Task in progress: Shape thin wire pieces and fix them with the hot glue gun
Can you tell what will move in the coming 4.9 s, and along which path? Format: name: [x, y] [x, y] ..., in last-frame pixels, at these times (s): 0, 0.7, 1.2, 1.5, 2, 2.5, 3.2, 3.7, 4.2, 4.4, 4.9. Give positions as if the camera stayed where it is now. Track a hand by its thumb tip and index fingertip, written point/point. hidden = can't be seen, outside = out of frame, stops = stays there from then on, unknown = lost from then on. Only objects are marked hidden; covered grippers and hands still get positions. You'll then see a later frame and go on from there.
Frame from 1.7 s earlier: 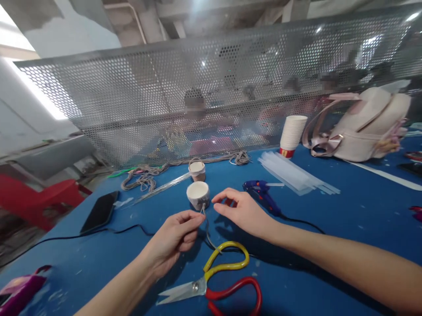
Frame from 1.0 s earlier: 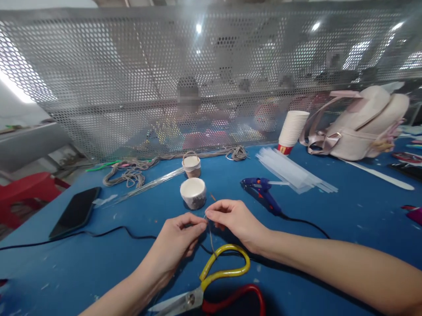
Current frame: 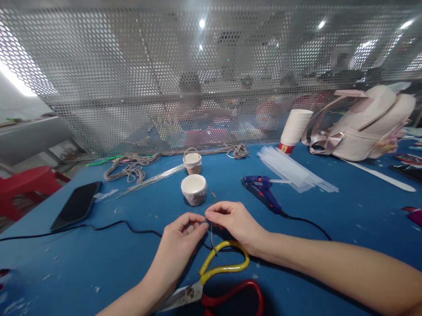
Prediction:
thin wire piece with gray twine: [209, 223] [207, 222] [205, 223] [204, 223] [200, 219] [202, 219] [197, 220] [198, 216] [194, 219] [193, 217] [195, 220]
left hand: [210, 221]/[207, 225] [207, 220]/[205, 228] [207, 218]/[204, 230] [207, 218]/[203, 230] [204, 217]/[199, 226] [204, 218]/[202, 222] [198, 218]/[192, 218] [201, 217]/[196, 223] [198, 217]/[191, 221] [200, 216]/[188, 220] [202, 220]/[192, 213]
right hand: [204, 216]/[205, 218] [204, 218]/[205, 221] [205, 221]/[205, 220] [206, 220]/[204, 221] [219, 223]/[210, 220] [222, 235]/[214, 231] [194, 231]/[198, 239] [189, 241]/[193, 255] [208, 285]/[218, 265] [270, 208]/[281, 219] [257, 189]/[259, 179]

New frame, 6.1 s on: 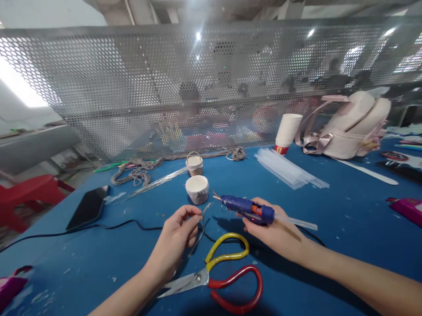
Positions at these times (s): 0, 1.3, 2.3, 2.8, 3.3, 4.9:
thin wire piece with gray twine: [204, 214] [207, 213] [189, 206] [192, 208] [195, 210] [144, 244]
blue hot glue gun: [247, 208] [224, 207] [238, 222] [232, 226] [231, 227] [284, 209]
scissors with red and yellow handles: [210, 276] [210, 276] [210, 276] [210, 276] [210, 276] [250, 211]
left hand: [204, 213]/[200, 215] [208, 212]/[209, 217] [192, 204]/[186, 211] [194, 209]/[190, 217] [195, 210]/[191, 219] [147, 242]/[133, 259]
right hand: [244, 221]/[242, 216] [203, 221]/[211, 216] [226, 231]/[232, 236] [222, 236]/[228, 242] [222, 237]/[228, 243] [273, 222]/[273, 211]

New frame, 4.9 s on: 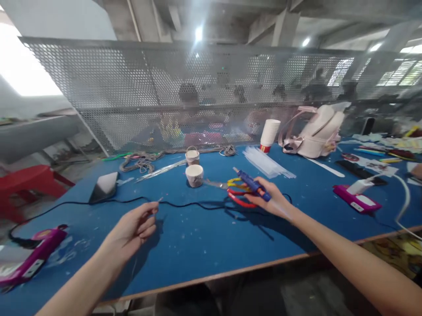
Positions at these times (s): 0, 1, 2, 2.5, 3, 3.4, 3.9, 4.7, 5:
thin wire piece with gray twine: [158, 204] [200, 194] stops
blue hot glue gun: [252, 184] [225, 197] stops
scissors with red and yellow handles: [231, 189] [243, 164] stops
left hand: [160, 203]/[152, 212] [199, 193]/[196, 200] stops
right hand: [246, 196]/[248, 189] [223, 209]/[228, 211] [221, 207]/[228, 210] stops

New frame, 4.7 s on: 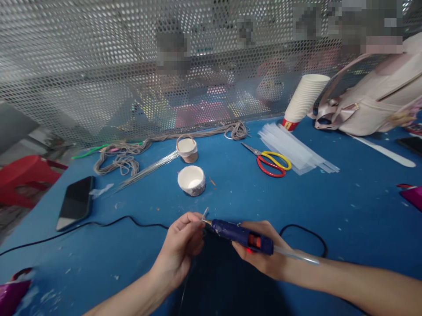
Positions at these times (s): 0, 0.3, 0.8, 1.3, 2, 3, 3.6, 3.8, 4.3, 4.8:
blue hot glue gun: [241, 235] [240, 236] [240, 234] [245, 233] [240, 235] [237, 181] stops
right hand: [236, 241]/[253, 249] [237, 242]/[254, 249] [235, 242]/[252, 249] [237, 242]/[253, 249] [234, 243]/[249, 252] [248, 193]/[237, 187] [244, 186]/[247, 188] [257, 190]/[257, 189] [198, 225]/[203, 228] [199, 223]/[202, 224]

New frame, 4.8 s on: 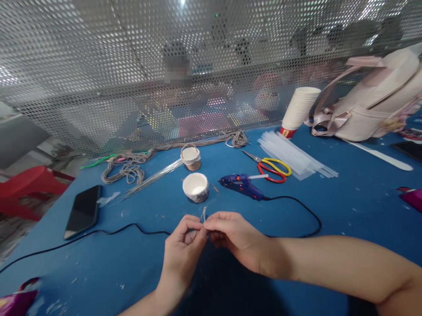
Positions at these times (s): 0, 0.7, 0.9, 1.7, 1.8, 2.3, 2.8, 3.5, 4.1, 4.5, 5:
thin wire piece with gray twine: [204, 217] [201, 214] [200, 214] [200, 213] [202, 213] [207, 219] [210, 224] [205, 216] [207, 218] [210, 223] [206, 219]
left hand: [209, 226]/[203, 233] [203, 217]/[193, 221] [201, 216]/[194, 223] [199, 216]/[196, 229] [199, 217]/[197, 231] [204, 221]/[199, 232] [209, 222]/[202, 236] [202, 216]/[197, 228] [203, 219]/[198, 232] [207, 223]/[200, 236] [206, 220]/[200, 231]
right hand: [205, 227]/[208, 229] [211, 221]/[216, 221] [208, 220]/[215, 220] [210, 210]/[216, 215] [209, 209]/[216, 214] [203, 212]/[208, 214] [201, 216]/[207, 215] [209, 223]/[214, 222] [208, 224]/[212, 223] [206, 220]/[209, 217] [208, 224]/[213, 220]

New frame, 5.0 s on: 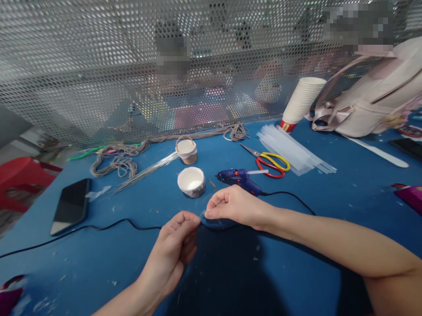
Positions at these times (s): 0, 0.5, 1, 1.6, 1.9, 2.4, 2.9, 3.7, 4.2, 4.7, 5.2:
thin wire piece with gray twine: [202, 216] [200, 213] [204, 219] [207, 221] [205, 219] [201, 216] [201, 214] [207, 222] [204, 221] [201, 217] [201, 213]
right hand: [203, 221]/[208, 217] [205, 223]/[209, 223] [202, 222]/[207, 219] [203, 217]/[208, 213] [202, 219]/[209, 215] [202, 221]/[205, 224] [203, 223]/[207, 225] [206, 218]/[206, 217] [206, 222]/[208, 226] [206, 220]/[205, 226] [203, 219]/[204, 223]

